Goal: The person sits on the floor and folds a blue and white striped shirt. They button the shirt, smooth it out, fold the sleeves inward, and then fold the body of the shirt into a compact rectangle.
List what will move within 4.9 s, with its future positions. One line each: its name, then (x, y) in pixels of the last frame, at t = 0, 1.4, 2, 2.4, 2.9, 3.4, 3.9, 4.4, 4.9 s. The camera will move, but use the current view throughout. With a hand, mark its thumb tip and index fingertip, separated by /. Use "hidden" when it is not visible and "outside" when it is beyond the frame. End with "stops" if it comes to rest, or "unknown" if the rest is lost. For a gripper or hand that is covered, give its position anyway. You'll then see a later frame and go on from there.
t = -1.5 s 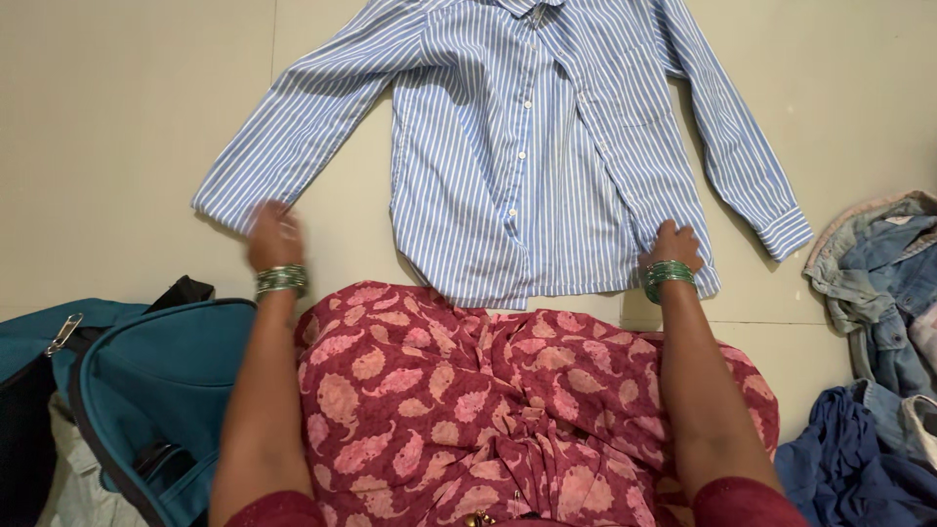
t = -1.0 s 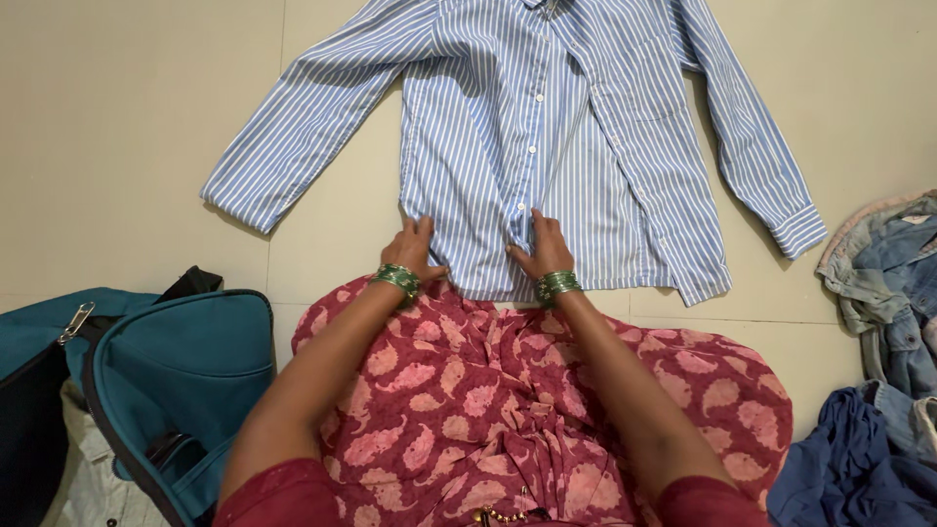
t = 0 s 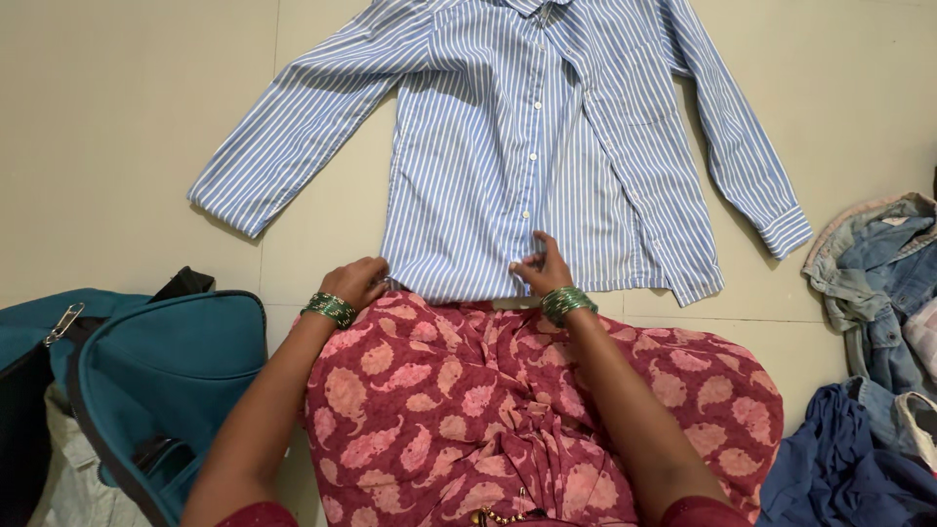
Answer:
blue and white striped shirt: (537, 124) (538, 137) (538, 135) (538, 135) (529, 139) (537, 140) (544, 160) (544, 160) (541, 168)
left hand: (384, 284)/(382, 270) (318, 208)/(287, 183) (486, 226)/(480, 212) (520, 279)/(512, 248) (505, 270)/(503, 264) (528, 241)/(529, 234) (545, 299)/(541, 288) (539, 283)/(538, 276) (495, 263)/(503, 230)
right hand: (511, 268)/(536, 232) (551, 255)/(556, 205) (643, 267)/(661, 226) (679, 255)/(688, 240) (663, 265)/(674, 252) (702, 235)/(704, 230) (588, 307)/(595, 298) (553, 260)/(567, 239) (586, 247)/(582, 222)

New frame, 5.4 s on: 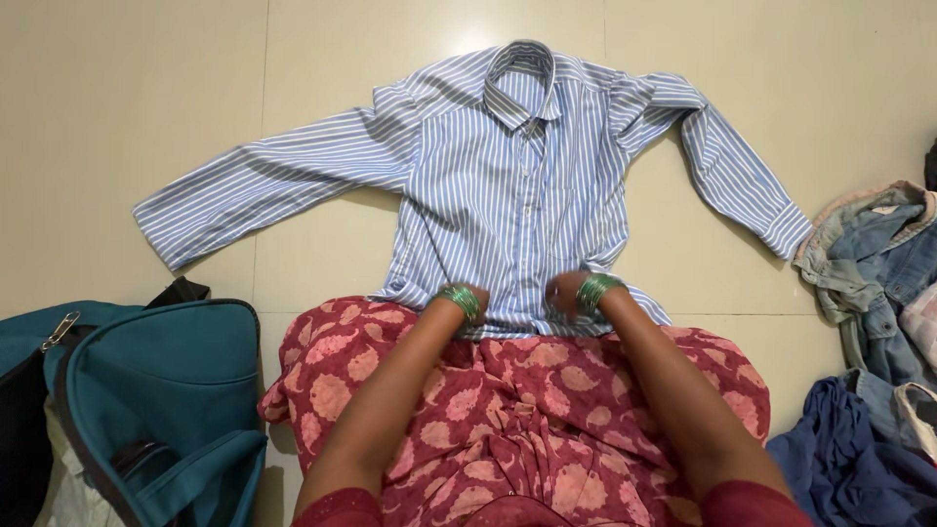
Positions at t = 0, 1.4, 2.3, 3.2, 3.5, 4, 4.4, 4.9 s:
blue and white striped shirt: (523, 202) (517, 225) stops
left hand: (476, 315)/(482, 301) (508, 239)/(516, 209) (516, 212)/(516, 208) (525, 201)/(523, 197) (524, 198)/(525, 196) (524, 197)/(525, 192) (523, 199)/(523, 195) (522, 200)/(516, 198)
right hand: (552, 298)/(548, 289) (533, 222)/(528, 207) (550, 209)/(557, 198) (530, 199)/(533, 198) (536, 198)/(537, 200) (532, 201)/(537, 196) (534, 197)/(532, 199) (526, 208)/(531, 201)

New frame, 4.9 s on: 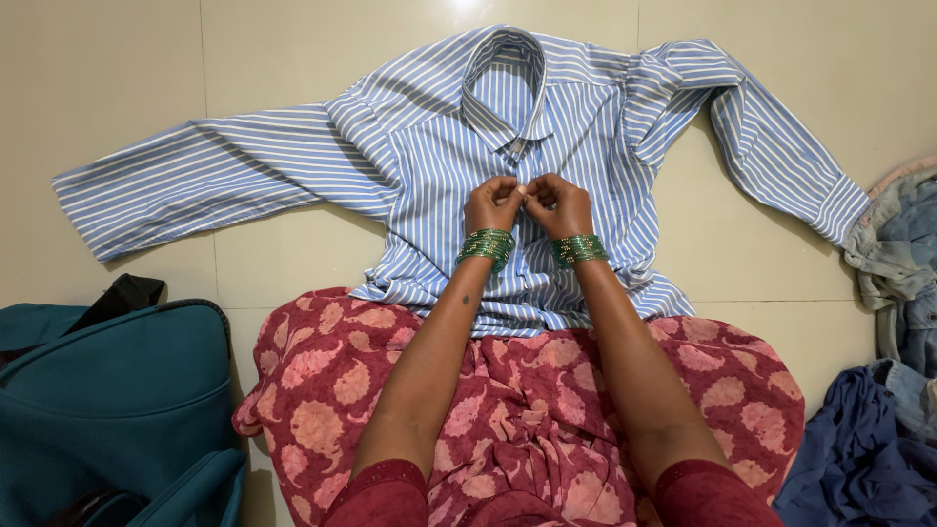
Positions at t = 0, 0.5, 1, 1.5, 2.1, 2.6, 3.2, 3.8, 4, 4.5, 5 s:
blue and white striped shirt: (521, 222) (529, 225) (533, 218) (508, 109) (508, 114) (509, 134) (508, 178) (511, 178) (513, 194) stops
left hand: (522, 187)/(515, 183) (509, 172)/(503, 170) (361, 99)/(345, 83) (384, 72)/(341, 32) (413, 125)/(374, 67) (488, 277)/(490, 273) (506, 261)/(502, 259) (502, 225)/(503, 225) (506, 242)/(506, 240) (508, 207)/(513, 184) (517, 195)/(511, 190)
right hand: (527, 196)/(532, 189) (557, 158)/(560, 157) (548, 21)/(557, 10) (533, 35)/outside (556, 124)/(583, 80) (573, 148)/(596, 102) (577, 202)/(587, 164) (513, 220)/(525, 203) (521, 241)/(531, 230) (514, 191)/(537, 189) (528, 195)/(537, 191)

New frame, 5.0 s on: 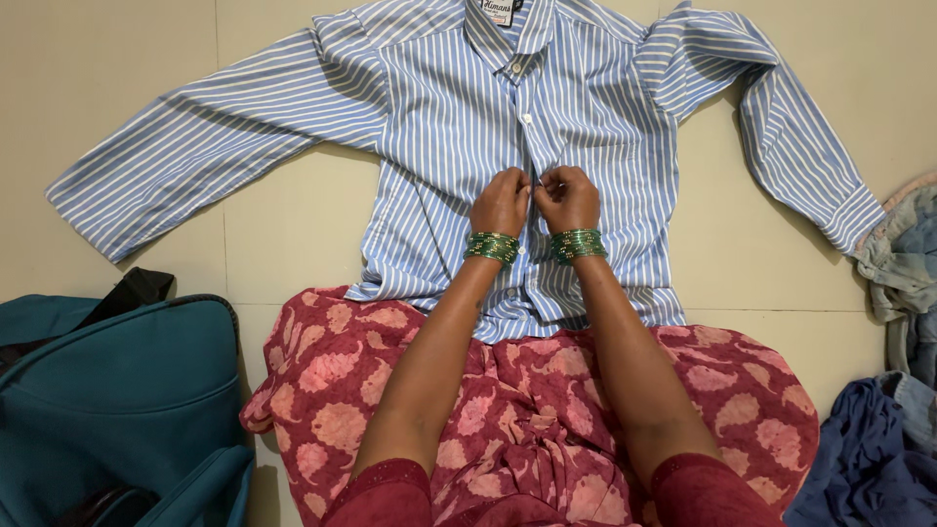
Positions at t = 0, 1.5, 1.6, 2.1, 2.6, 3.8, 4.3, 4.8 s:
blue and white striped shirt: (527, 184) (532, 182) (534, 182) (535, 181) (533, 176) (528, 161) stops
left hand: (528, 187)/(522, 181) (537, 174)/(529, 171) (535, 176)/(527, 171) (534, 172)/(524, 162) (527, 183)/(523, 131) (533, 215)/(530, 204) stops
right hand: (538, 187)/(547, 183) (542, 183)/(548, 179) (538, 185)/(545, 180) (551, 177)/(549, 172) (525, 226)/(547, 209) (541, 212)/(549, 206) (539, 214)/(547, 210) (544, 211)/(542, 211)

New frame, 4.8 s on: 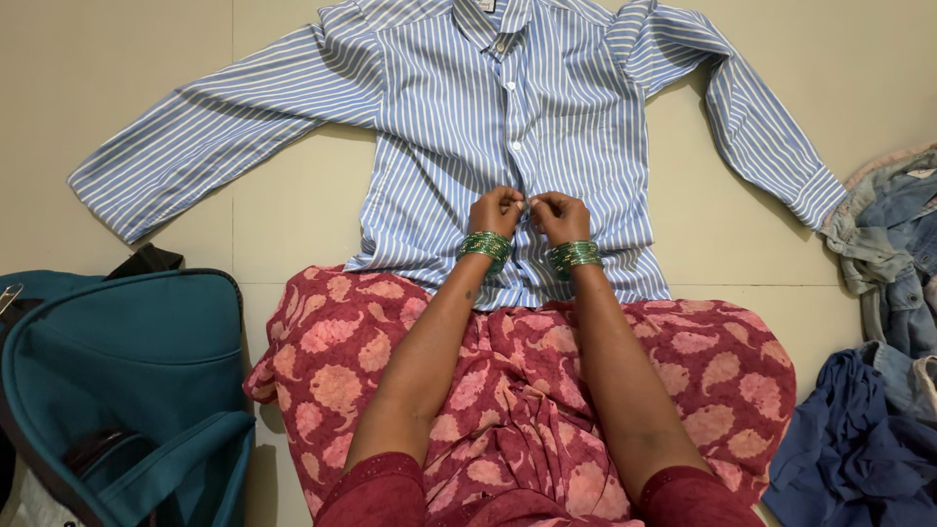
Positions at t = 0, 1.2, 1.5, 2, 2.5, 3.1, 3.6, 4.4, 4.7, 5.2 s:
blue and white striped shirt: (514, 154) (514, 155) (514, 155) (513, 144) (521, 142) (513, 127) (506, 96) (503, 106) stops
left hand: (521, 203)/(519, 198) (499, 181)/(496, 182) (391, 167)/(373, 159) (331, 246)/(330, 244) (362, 128)/(353, 92) (431, 178)/(427, 129) (437, 160)/(423, 98) (504, 228)/(505, 218) (504, 214)/(508, 170) (507, 209)/(505, 172)
right hand: (535, 201)/(533, 203) (543, 188)/(544, 179) (538, 154)/(537, 140) (523, 149)/(523, 130) (522, 125)/(525, 105) (520, 103)/(524, 79) (518, 74)/(517, 29) (517, 249)/(514, 245) (540, 203)/(529, 171) (530, 185)/(515, 154)

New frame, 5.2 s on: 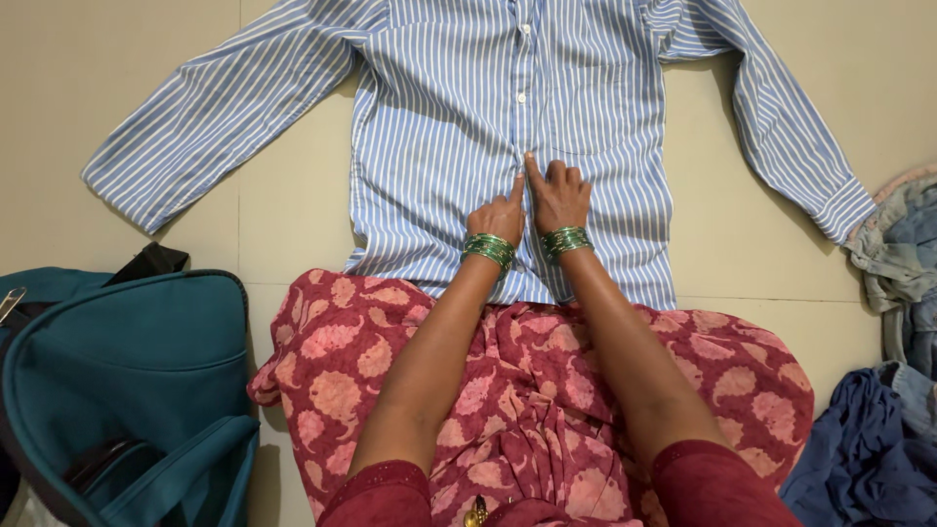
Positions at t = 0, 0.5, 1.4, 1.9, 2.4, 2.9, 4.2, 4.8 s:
left hand: (520, 210)/(519, 173) (525, 197)/(521, 157) (526, 197)/(517, 156) (512, 214)/(511, 205) (507, 214)/(508, 207) (518, 215)/(516, 207) (528, 217)/(527, 211) (532, 212)/(530, 209)
right hand: (544, 186)/(530, 155) (541, 189)/(531, 153) (542, 190)/(533, 151) (519, 225)/(539, 210) (527, 235)/(527, 190) (538, 207)/(526, 189) (544, 213)/(551, 206) (536, 214)/(544, 208)

